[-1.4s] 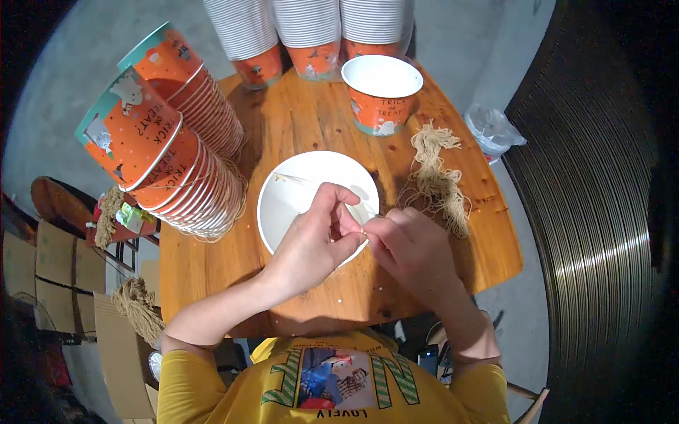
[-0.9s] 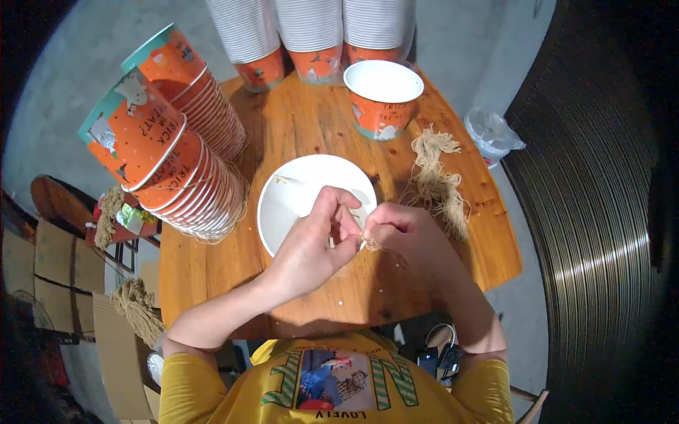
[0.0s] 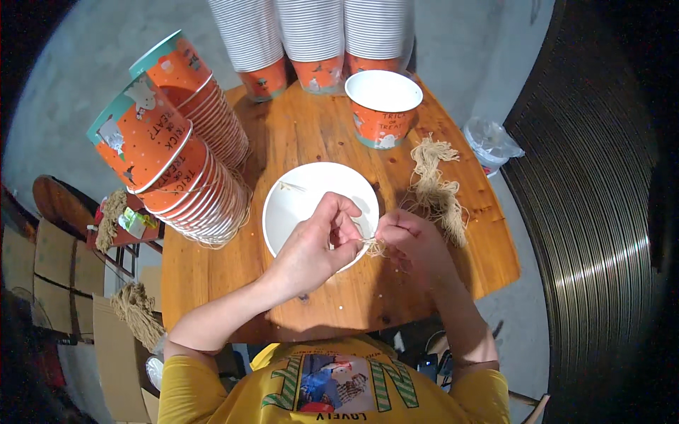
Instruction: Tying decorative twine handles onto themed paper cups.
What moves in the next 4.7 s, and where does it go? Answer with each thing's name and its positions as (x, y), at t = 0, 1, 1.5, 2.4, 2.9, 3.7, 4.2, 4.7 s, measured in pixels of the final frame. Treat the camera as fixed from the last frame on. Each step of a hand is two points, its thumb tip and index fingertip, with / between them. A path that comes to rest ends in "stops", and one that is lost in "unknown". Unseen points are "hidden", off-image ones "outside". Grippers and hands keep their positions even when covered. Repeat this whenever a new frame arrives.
paper bucket with white interior: (320, 218) (321, 218) (322, 216) (323, 215) (322, 216) (316, 224) (296, 229) (289, 232)
beige twine handle: (367, 237) (362, 233) (365, 232) (367, 226) (365, 226) (349, 232) (307, 221) (308, 227)
left hand: (356, 243)/(351, 217) (352, 249)/(351, 237) (347, 247)/(352, 243) (343, 239)/(352, 241) (348, 241)/(351, 237) (301, 281)/(302, 271) (306, 254)/(302, 260) (298, 285)/(290, 279)
right hand: (380, 234)/(378, 238) (374, 240)/(375, 236) (376, 246)/(381, 241) (380, 251)/(386, 247) (370, 254)/(379, 241) (359, 241)/(359, 238) (314, 237)/(313, 233) (319, 211)/(326, 209)

